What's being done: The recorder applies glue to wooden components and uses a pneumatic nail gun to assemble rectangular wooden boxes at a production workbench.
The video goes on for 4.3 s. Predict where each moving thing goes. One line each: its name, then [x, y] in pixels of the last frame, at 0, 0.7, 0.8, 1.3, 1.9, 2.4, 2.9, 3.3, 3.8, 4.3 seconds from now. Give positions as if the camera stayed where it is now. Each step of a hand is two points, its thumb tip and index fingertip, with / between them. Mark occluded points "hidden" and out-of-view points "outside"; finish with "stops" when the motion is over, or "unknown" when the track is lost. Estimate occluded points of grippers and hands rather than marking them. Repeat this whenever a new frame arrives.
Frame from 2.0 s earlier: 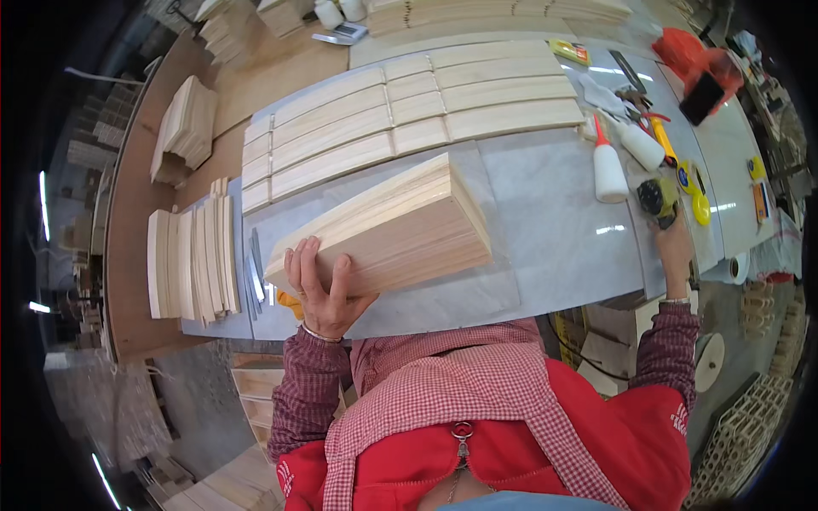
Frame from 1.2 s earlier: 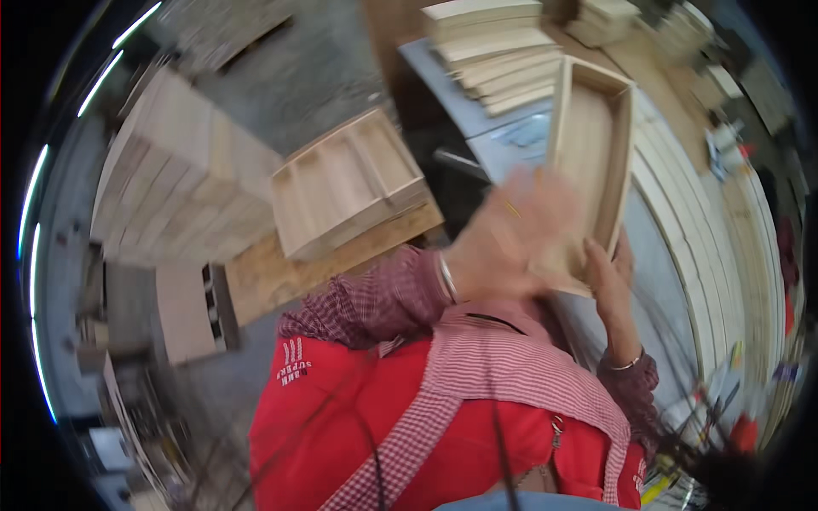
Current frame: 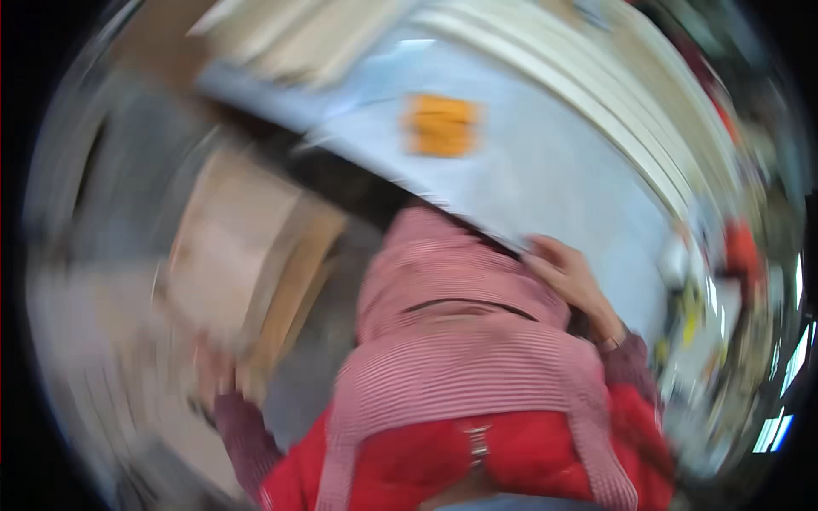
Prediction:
stack of thin wooden panels: hidden [586, 434] [586, 434] [586, 434] [588, 437] [604, 455] [640, 411] [630, 420] [619, 418] [618, 419]
left hand: [224, 352]/[207, 330] [566, 308]/[578, 308] [572, 334]/[581, 334] [594, 416]/[598, 416] [552, 423]/[566, 433] [573, 443]/[584, 455] [608, 400]/[618, 412] [604, 412]/[611, 417] [595, 412]/[607, 410] [602, 410]/[608, 400]
right hand: [530, 264]/[528, 244] [537, 442]/[530, 435] [526, 450]/[520, 441] [527, 420]/[523, 403] [546, 440]/[546, 423] [556, 458]/[561, 447] [600, 416]/[606, 406] [591, 417]/[596, 407] [569, 418]/[562, 413] [604, 423]/[594, 422]

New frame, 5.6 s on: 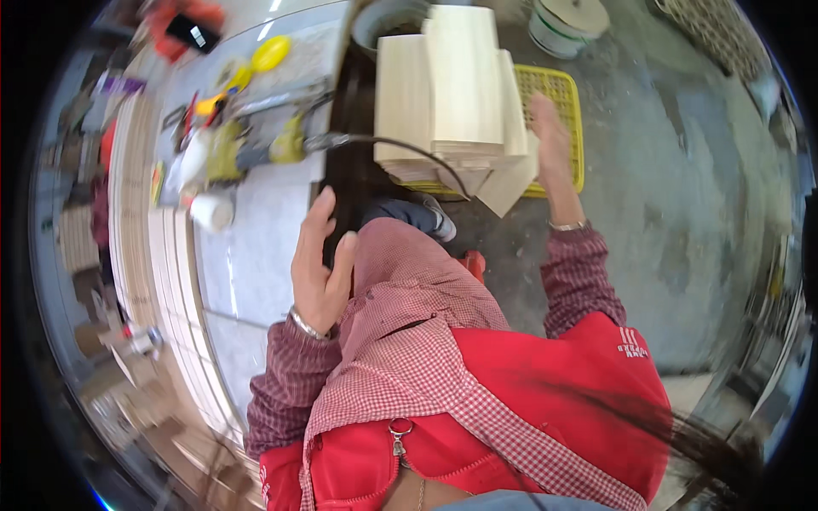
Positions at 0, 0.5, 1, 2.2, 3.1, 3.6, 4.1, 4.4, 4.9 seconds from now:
foldable grooved wooden frame: hidden [198, 384] [204, 364] [208, 379] [237, 410] [241, 423] [244, 430] [244, 428] [248, 423]
left hand: [351, 242]/[332, 200] [274, 426]/[259, 421] [227, 403]/[217, 407] [236, 439]/[239, 430] [268, 445]/[267, 443] [281, 424]/[276, 427] [276, 436]/[251, 437] [274, 432]/[248, 433] [276, 427]/[248, 429]
right hand: [538, 105]/[531, 98] [227, 276]/[224, 268] [180, 269]/[187, 267] [192, 243]/[197, 237] [215, 327]/[204, 319] [236, 384]/[216, 399] [251, 388]/[230, 394] stops

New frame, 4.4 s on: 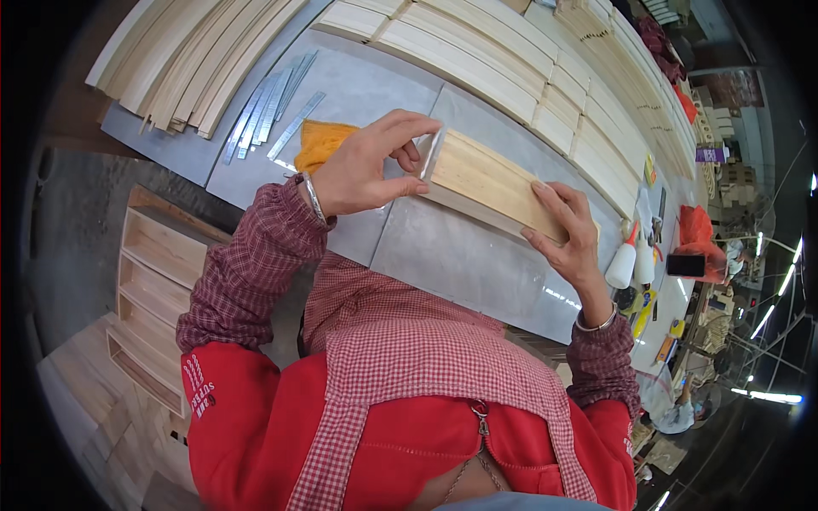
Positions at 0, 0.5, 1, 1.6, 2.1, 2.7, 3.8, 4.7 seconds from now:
foldable grooved wooden frame: [501, 189] [491, 186] [490, 187] [487, 192] [509, 194] [505, 186] [472, 177] [470, 168]
yellow pneumatic nail gun: [629, 304] [629, 304] [629, 304] [628, 305] [628, 305] [627, 312] [578, 147] [600, 206]
left hand: [419, 185]/[440, 125] [423, 189]/[448, 131] [433, 190]/[450, 133] [432, 201]/[452, 136] [428, 197]/[444, 136] [426, 207]/[444, 137] [442, 202]/[458, 140] [442, 202]/[458, 139]
right hand: [524, 233]/[533, 187] [523, 234]/[533, 191] [523, 236]/[532, 191] [572, 234]/[587, 194] [621, 309]/[643, 302] [623, 317]/[633, 315] [578, 218]/[591, 193] [613, 279]/[604, 230]

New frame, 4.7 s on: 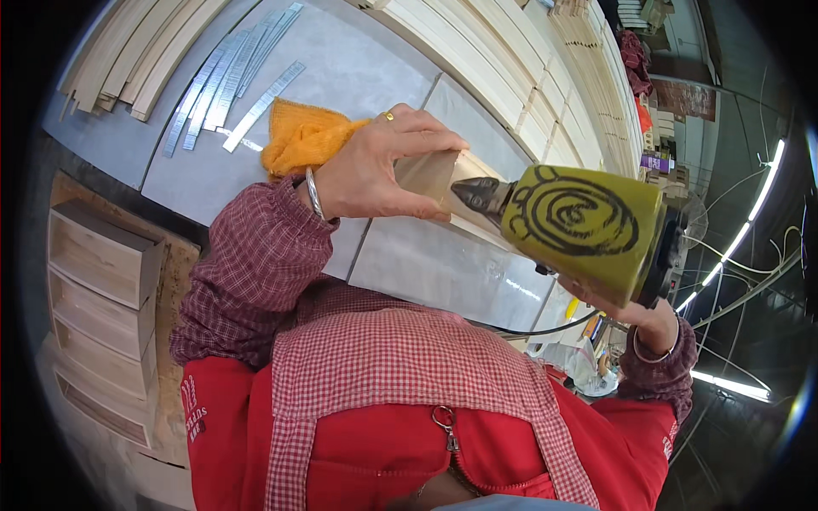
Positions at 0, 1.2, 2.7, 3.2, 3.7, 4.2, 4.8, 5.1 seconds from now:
foldable grooved wooden frame: [483, 194] [501, 215] [424, 176] [473, 194] [456, 205] [492, 217] [474, 215] [489, 207]
yellow pneumatic nail gun: [582, 233] [608, 302] [571, 295] stops
left hand: [434, 216]/[466, 153] [415, 206]/[437, 194] [325, 175]/[326, 126] [359, 147]/[353, 149] [353, 175]/[356, 172] [401, 81]/[385, 132] [397, 98]/[371, 144] [374, 129]/[374, 130]
right hand: [579, 292]/[577, 250] [584, 325]/[586, 314] [527, 270]/[541, 255] [529, 239]/[524, 226] [519, 254]/[515, 240] [563, 231]/[546, 230] [546, 223]/[532, 225] [556, 238]/[544, 225]

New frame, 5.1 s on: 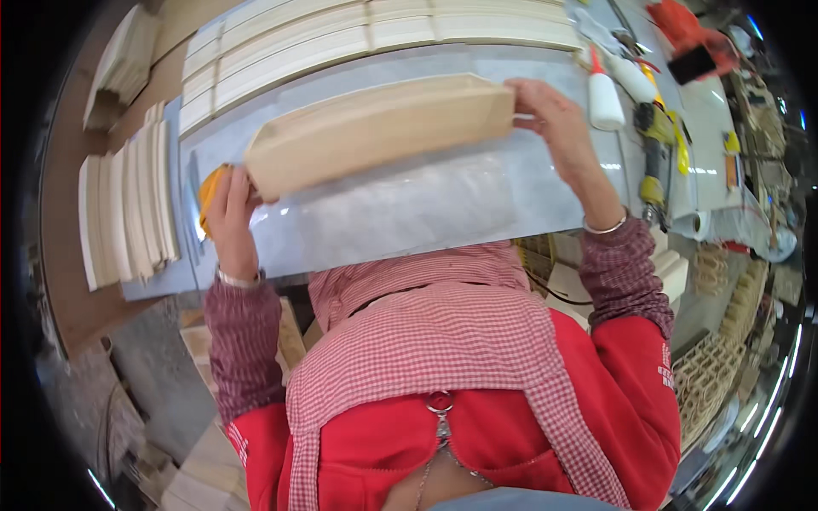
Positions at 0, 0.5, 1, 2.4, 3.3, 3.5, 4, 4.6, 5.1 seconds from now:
foldable grooved wooden frame: [381, 130] [386, 164] [391, 156] [361, 157] [371, 158] [376, 154] [394, 154] stops
white glue bottle with red nozzle: [603, 98] [611, 99] [636, 113] [406, 132] [397, 75] [425, 72] [523, 75] [597, 98] [607, 136]
left hand: [239, 174]/[254, 168] [274, 215]/[280, 208] [278, 205]/[279, 195] [332, 218]/[302, 186] [332, 221]/[304, 189] [328, 222]/[302, 191] [321, 224]/[299, 194] [313, 225]/[294, 200] [312, 223]/[292, 199]
right hand: [526, 89]/[506, 87] [605, 114]/[628, 106] [629, 134]/[652, 123] [396, 124]/[409, 81] [388, 65]/[403, 30] [418, 61]/[433, 29] [529, 64]/[539, 36] [608, 90]/[619, 71] [621, 133]/[633, 111]

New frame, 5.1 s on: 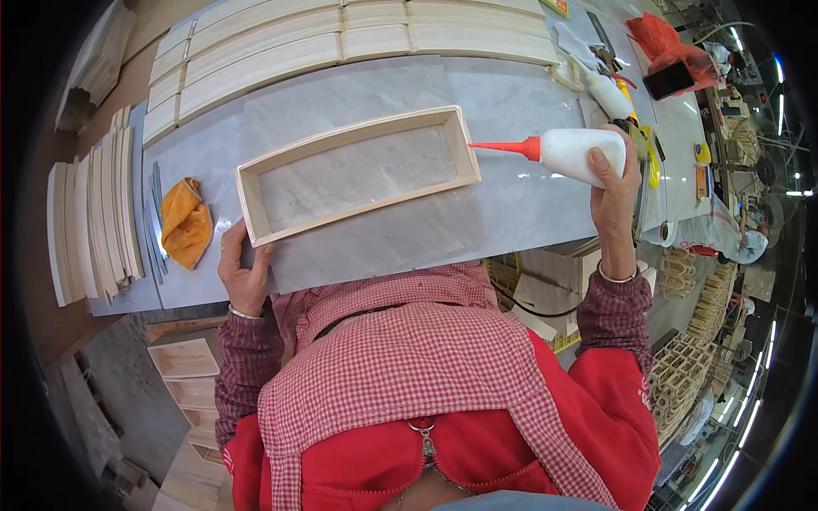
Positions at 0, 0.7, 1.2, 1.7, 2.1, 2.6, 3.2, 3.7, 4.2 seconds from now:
foldable grooved wooden frame: [360, 174] [358, 164] [340, 169] [346, 167] [351, 165] [360, 172] [347, 174] stops
white glue bottle with red nozzle: [578, 153] [476, 173] [362, 194] [364, 188] [443, 181] [561, 194] [615, 163] [583, 124] [583, 124]
right hand: [593, 151]/[605, 128] [503, 170]/[517, 119] [371, 188]/[386, 129] [380, 179]/[398, 117] [468, 174]/[485, 117] [576, 190]/[597, 158] [623, 166]/[631, 159] [618, 150]/[640, 153] [623, 277]/[632, 295]

